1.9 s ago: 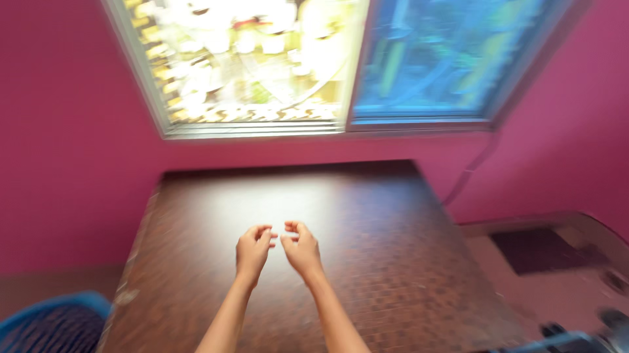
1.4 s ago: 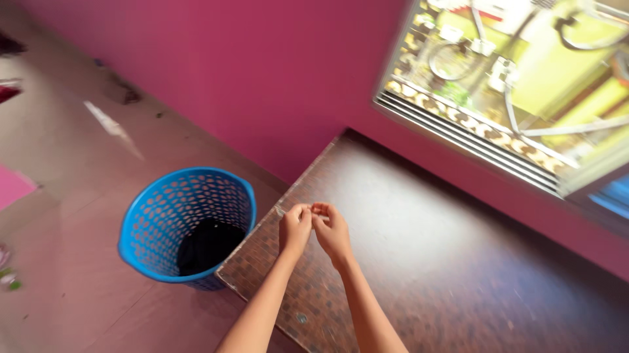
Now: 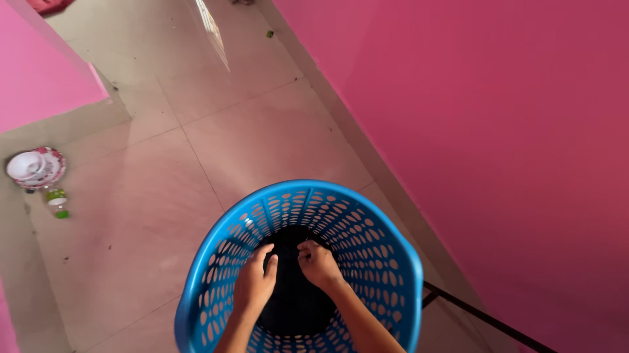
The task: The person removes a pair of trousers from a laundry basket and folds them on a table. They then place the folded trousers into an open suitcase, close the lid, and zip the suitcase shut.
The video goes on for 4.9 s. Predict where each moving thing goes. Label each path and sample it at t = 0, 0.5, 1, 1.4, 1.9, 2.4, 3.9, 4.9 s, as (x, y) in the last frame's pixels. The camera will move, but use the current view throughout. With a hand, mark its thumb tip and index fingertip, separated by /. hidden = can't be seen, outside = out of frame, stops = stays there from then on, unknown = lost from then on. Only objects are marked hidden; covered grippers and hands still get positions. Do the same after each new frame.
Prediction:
dark navy pinstriped trousers: (295, 289) (295, 289) (281, 270) (281, 273) (465, 294) hidden outside outside
left hand: (275, 258)/(269, 247) (270, 259)/(263, 245) (258, 251)/(248, 232) (267, 288)/(236, 232) (307, 225)/(288, 169) outside outside outside
right hand: (302, 256)/(301, 247) (286, 258)/(284, 244) (296, 250)/(298, 243) (287, 234)/(277, 248) (566, 254)/(531, 186) unknown

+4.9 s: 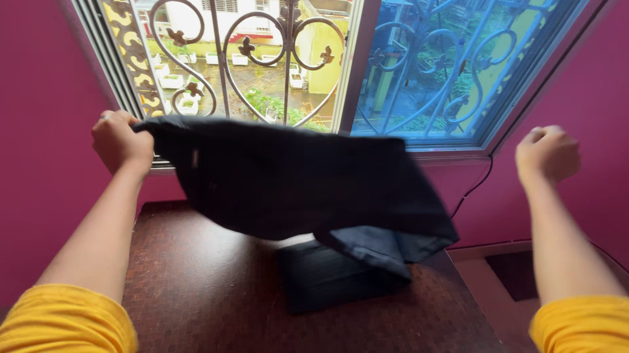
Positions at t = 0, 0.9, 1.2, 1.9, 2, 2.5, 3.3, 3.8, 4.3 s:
dark navy pinstriped trousers: (319, 196) (272, 248) (264, 255) (281, 271) (281, 271) (276, 263) (264, 239) (253, 228) (286, 219)
left hand: (138, 131)/(139, 126) (116, 198)/(117, 191) (108, 244)/(110, 236) (199, 242)/(194, 240) (207, 230)/(200, 227) (208, 234)/(206, 235) (277, 185)/(277, 186) (248, 157)/(245, 160) (288, 175)/(285, 163)
right hand: (529, 136)/(523, 140) (330, 236)/(331, 235) (360, 255)/(360, 252) (329, 256)/(334, 253) (337, 254)/(342, 248) (340, 239)/(346, 227) (321, 204)/(324, 196) (406, 195)/(408, 192) (429, 171)/(432, 158)

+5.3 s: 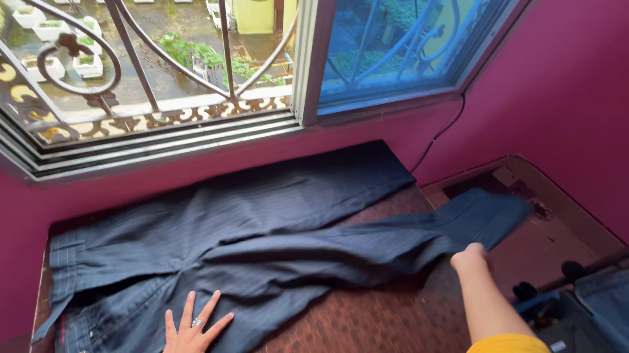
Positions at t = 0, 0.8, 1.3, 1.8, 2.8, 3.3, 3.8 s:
dark navy pinstriped trousers: (265, 250) (255, 262) (240, 238) (250, 233) (261, 287) (248, 290) (248, 286)
left hand: (218, 338)/(230, 311) outside (73, 239)/(71, 230) (148, 219)/(122, 212) (169, 323)/(158, 302) (119, 335)/(90, 325) outside
right hand: (477, 245)/(473, 247) (474, 248)/(470, 252) (426, 163)/(425, 161) (363, 169)/(373, 165) (422, 216)/(430, 192) (269, 233)/(271, 219) (194, 326)/(195, 293)

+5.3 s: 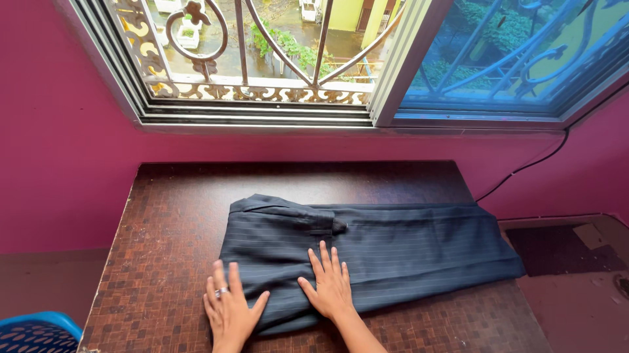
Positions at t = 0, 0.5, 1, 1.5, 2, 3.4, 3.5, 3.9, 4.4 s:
dark navy pinstriped trousers: (359, 260) (355, 260) (303, 262) (278, 263) (279, 265) (276, 246) (278, 246) (274, 249) (265, 250)
left hand: (267, 292)/(230, 259) (242, 270)/(233, 262) (182, 260)/(169, 233) (181, 222)/(190, 221) (148, 218)/(178, 222) (235, 206)/(230, 198) (236, 204)/(230, 200) (210, 212)/(189, 202) (230, 227)/(239, 189)
right hand: (299, 279)/(311, 248) (298, 280)/(310, 249) (235, 266)/(254, 246) (239, 205)/(212, 210) (204, 216)/(193, 222) (293, 199)/(283, 210) (289, 204)/(284, 213) (287, 207)/(285, 216) (268, 232)/(267, 228)

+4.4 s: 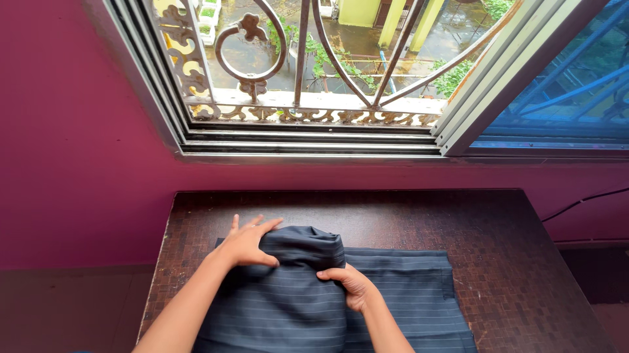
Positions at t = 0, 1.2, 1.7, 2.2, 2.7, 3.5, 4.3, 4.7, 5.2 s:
dark navy pinstriped trousers: (314, 294) (322, 305) (336, 301) (337, 307) (375, 294) (359, 295) (364, 302) (366, 305) (360, 296)
left hand: (275, 266)/(281, 217) (268, 274)/(252, 253) (285, 280)/(277, 228) (251, 288)/(242, 291) (366, 254)/(324, 250) (331, 274)/(311, 276) (339, 265)/(336, 236) (334, 300)/(303, 307) (315, 281)/(300, 287)
right hand: (319, 273)/(313, 264) (343, 258)/(326, 267) (283, 302)/(301, 269) (284, 294)/(298, 262) (395, 239)/(361, 245) (367, 274)/(381, 254) (399, 266)/(398, 266) (385, 262)/(392, 244) (409, 290)/(421, 289)

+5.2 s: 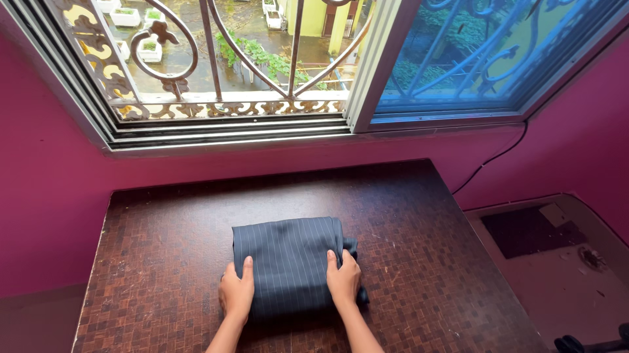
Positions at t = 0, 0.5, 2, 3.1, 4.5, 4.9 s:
dark navy pinstriped trousers: (291, 267) (286, 269) (289, 273) (297, 262) (265, 273) (267, 275)
left hand: (249, 261)/(238, 270) (234, 260)/(229, 265) (257, 262)/(228, 245) (275, 274)/(281, 249) (225, 269)/(221, 276) (224, 265)/(220, 275)
right hand: (330, 253)/(343, 253) (332, 245)/(347, 243) (346, 238)/(348, 241) (323, 252)/(316, 247) (296, 244)/(307, 240) (298, 236)/(309, 237)

